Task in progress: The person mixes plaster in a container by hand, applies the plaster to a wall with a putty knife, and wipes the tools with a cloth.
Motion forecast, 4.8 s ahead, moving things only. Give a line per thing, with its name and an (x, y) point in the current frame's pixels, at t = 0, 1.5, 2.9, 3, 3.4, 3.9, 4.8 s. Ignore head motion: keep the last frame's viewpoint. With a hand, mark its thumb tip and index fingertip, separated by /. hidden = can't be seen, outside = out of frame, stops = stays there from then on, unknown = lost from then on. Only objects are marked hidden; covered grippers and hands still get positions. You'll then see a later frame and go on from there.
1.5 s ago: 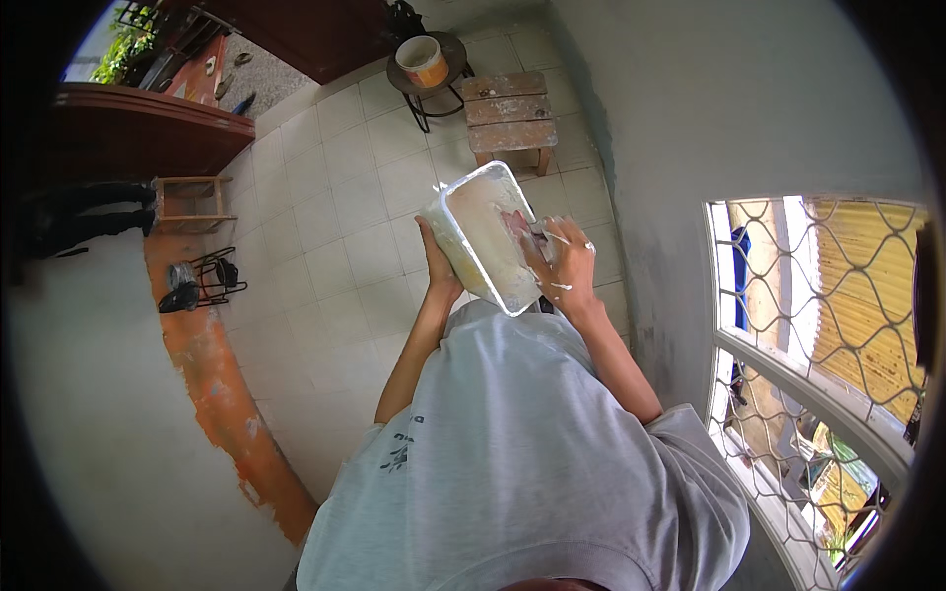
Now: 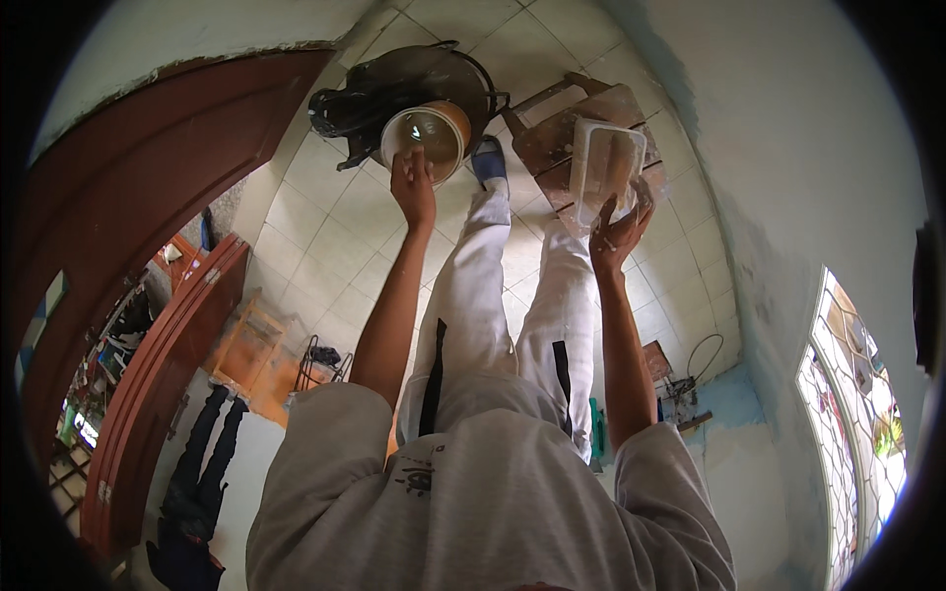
white rectangular plastic container: (609, 173) (609, 173) (609, 173) (609, 173) (607, 167) (640, 193) (734, 390)
small red putty knife: hidden (595, 163) (595, 163) (595, 163) (595, 163) (595, 163) (721, 348)
small clear plastic cup: (420, 139) (582, 201) (418, 149) (420, 137) hidden hidden hidden
left hand: (421, 149)/(421, 149) (571, 228)/(568, 215) (424, 168)/(420, 168) (428, 157)/(427, 155) (489, 154)/(489, 152) (544, 160)/(560, 172) (742, 371)/(758, 364)
right hand: (613, 195)/(634, 183) (608, 238)/(617, 224) (553, 217)/(552, 203) (556, 210)/(556, 197) (581, 191)/(637, 176) (594, 226)/(675, 195) (744, 465)/(757, 444)

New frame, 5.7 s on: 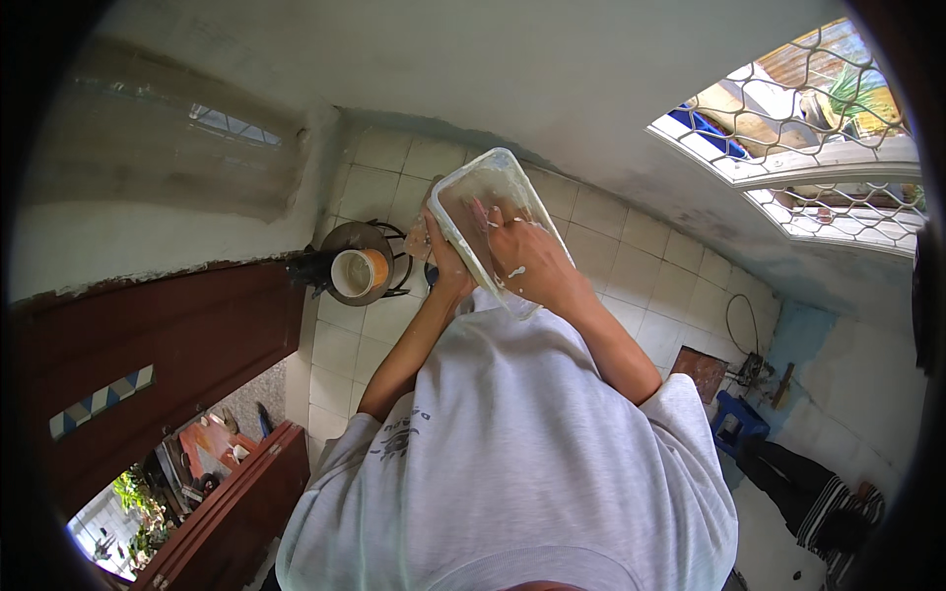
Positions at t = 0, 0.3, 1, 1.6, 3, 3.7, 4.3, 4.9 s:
white rectangular plastic container: (500, 229) (445, 230) (377, 225) (369, 218) (366, 211) (379, 211) (388, 210) (382, 216)
small red putty knife: (485, 225) (434, 223) (390, 214) (391, 203) (391, 200) (370, 217) (390, 213) (382, 208)
left hand: (422, 212)/(466, 193) (377, 215)/(424, 200) (319, 217)/(357, 196) (309, 208)/(356, 184) (304, 204)/(348, 185) (329, 209)/(360, 203) (347, 211)/(375, 193) (326, 208)/(369, 195)
right hand: (506, 257)/(503, 224) (437, 259)/(432, 227) (363, 252)/(358, 224) (358, 228)/(358, 216) (353, 225)/(349, 204) (349, 236)/(347, 215) (366, 239)/(366, 217) (353, 232)/(351, 210)

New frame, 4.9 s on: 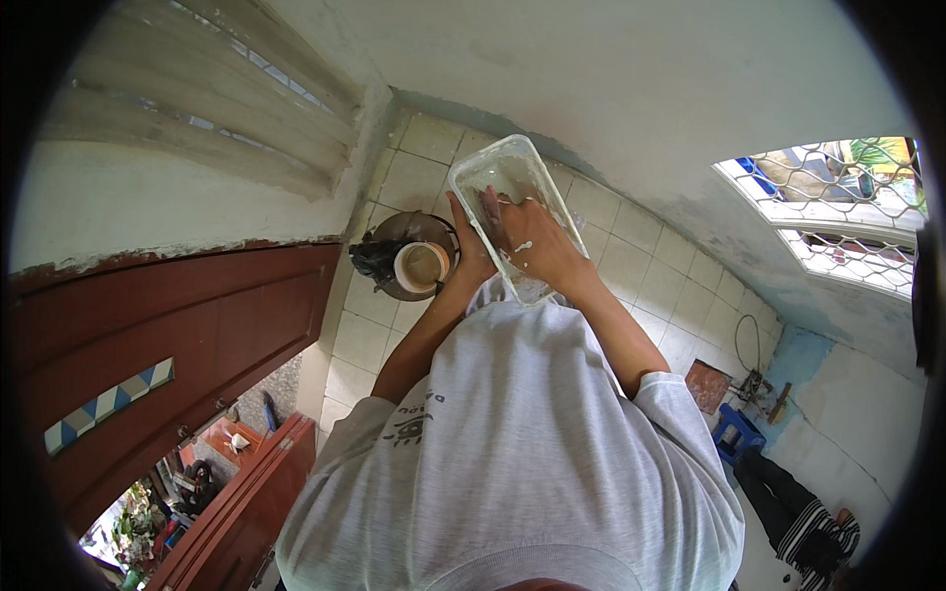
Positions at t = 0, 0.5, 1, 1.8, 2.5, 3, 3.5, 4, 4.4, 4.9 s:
small red putty knife: (491, 205) (511, 206) (504, 217) (499, 209) (503, 201) (509, 194) (497, 210) (533, 197) (530, 199) (530, 186)
right hand: (506, 233)/(503, 207) (516, 245)/(514, 218) (512, 248)/(512, 224) (509, 238)/(514, 224) (507, 234)/(511, 225) (516, 229)/(520, 215) (515, 235)/(514, 214) (527, 237)/(525, 225) (525, 235)/(526, 221) (522, 228)/(523, 214)

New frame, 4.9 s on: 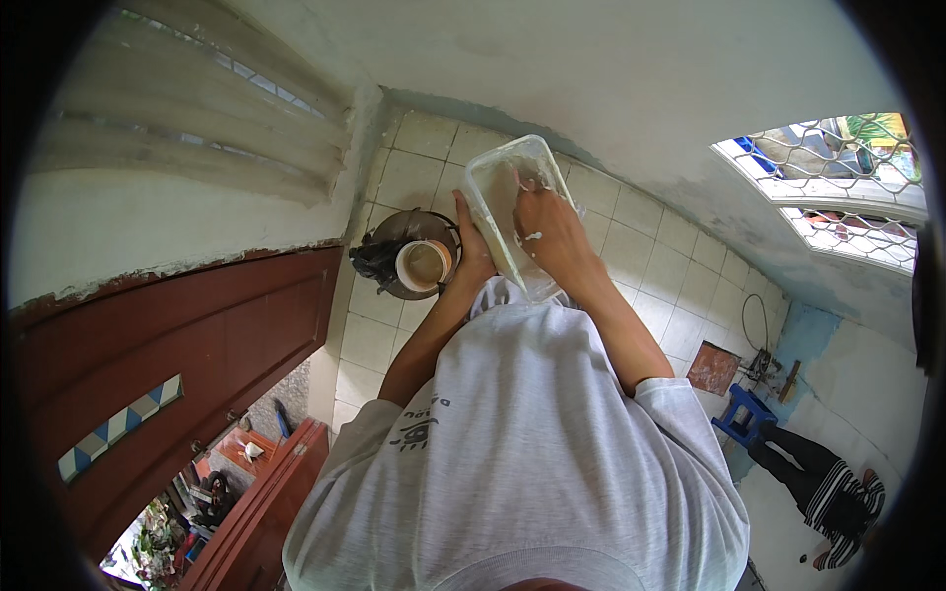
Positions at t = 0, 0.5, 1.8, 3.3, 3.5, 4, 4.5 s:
white rectangular plastic container: (525, 216) (534, 219) (516, 211) (510, 208) (509, 210) (520, 204) (563, 196)
small red putty knife: (528, 179) (502, 188) (500, 206) (495, 212) (501, 197) (520, 198) (562, 193)
left hand: (453, 192)/(501, 176) (458, 191)/(504, 175) (452, 200)/(493, 185) (455, 202)/(487, 186) (445, 201)/(491, 184) (464, 197)/(506, 190) (502, 188)/(543, 179)
right hand: (523, 222)/(522, 208) (515, 219)/(516, 203) (514, 233)/(513, 218) (519, 246)/(516, 207) (520, 238)/(518, 199) (541, 238)/(537, 201) (584, 230)/(575, 190)

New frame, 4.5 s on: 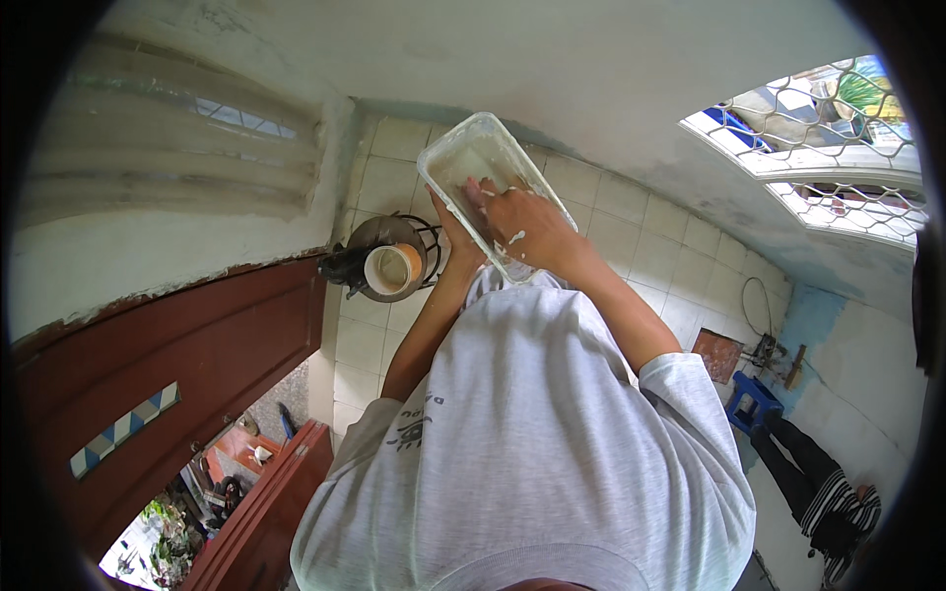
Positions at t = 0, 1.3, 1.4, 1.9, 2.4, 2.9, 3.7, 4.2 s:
white rectangular plastic container: (494, 194) (567, 211) (571, 211) (559, 202) (543, 199) (544, 196) (536, 195) (533, 195)
small red putty knife: (475, 194) (560, 186) (567, 183) (569, 178) (553, 187) (545, 198) (543, 166) (547, 170)
left hand: (430, 193)/(471, 179) (507, 206)/(536, 177) (508, 205)/(538, 176) (507, 204)/(540, 182) (491, 208)/(524, 184) (492, 210)/(520, 185) (498, 201)/(525, 176) (491, 206)/(521, 175)
right hand: (501, 228)/(488, 188) (584, 221)/(579, 204) (589, 219)/(584, 201) (592, 223)/(582, 202) (574, 225)/(560, 198) (573, 224)/(556, 194) (579, 207)/(560, 178) (573, 211)/(559, 193)

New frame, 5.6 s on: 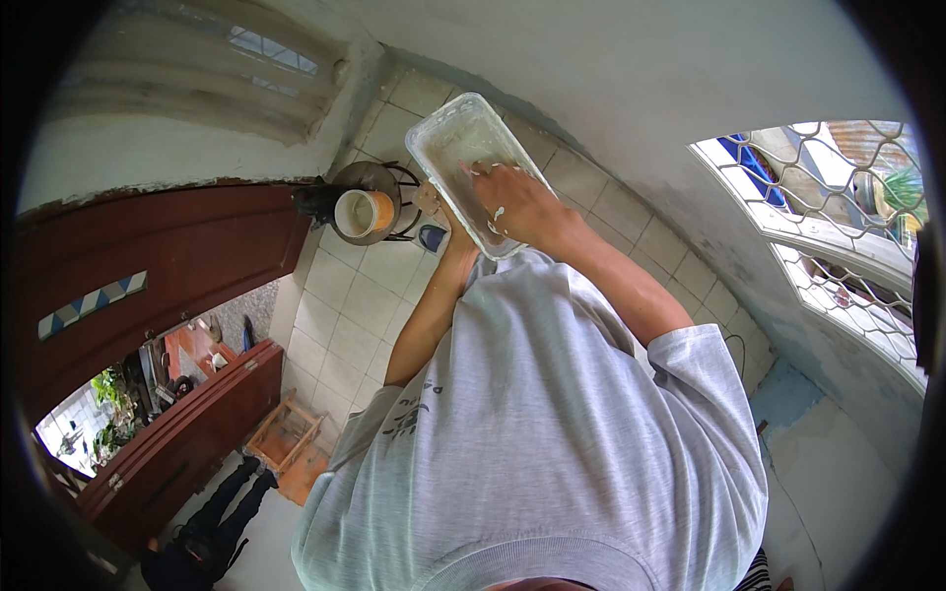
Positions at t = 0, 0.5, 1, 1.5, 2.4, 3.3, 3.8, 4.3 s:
white rectangular plastic container: (479, 173) (479, 168) (474, 169) (464, 161) (432, 147) (405, 154) stops
small red putty knife: (475, 173) (467, 164) (482, 133) (467, 152) (401, 146) (361, 156) (378, 136) (351, 162)
left hand: (450, 173)/(484, 158) (439, 169)/(478, 146) (439, 163)/(475, 136) (425, 164)/(469, 148) (374, 140)/(431, 131) (354, 150)/(406, 141) (352, 151)/(401, 138) (353, 154)/(400, 147)
right hand: (496, 208)/(484, 185) (494, 203)/(486, 183) (514, 181)/(502, 141) (493, 196)/(485, 162) (422, 186)/(422, 160) (376, 191)/(378, 163) (377, 186)/(382, 165) (363, 197)/(367, 176)

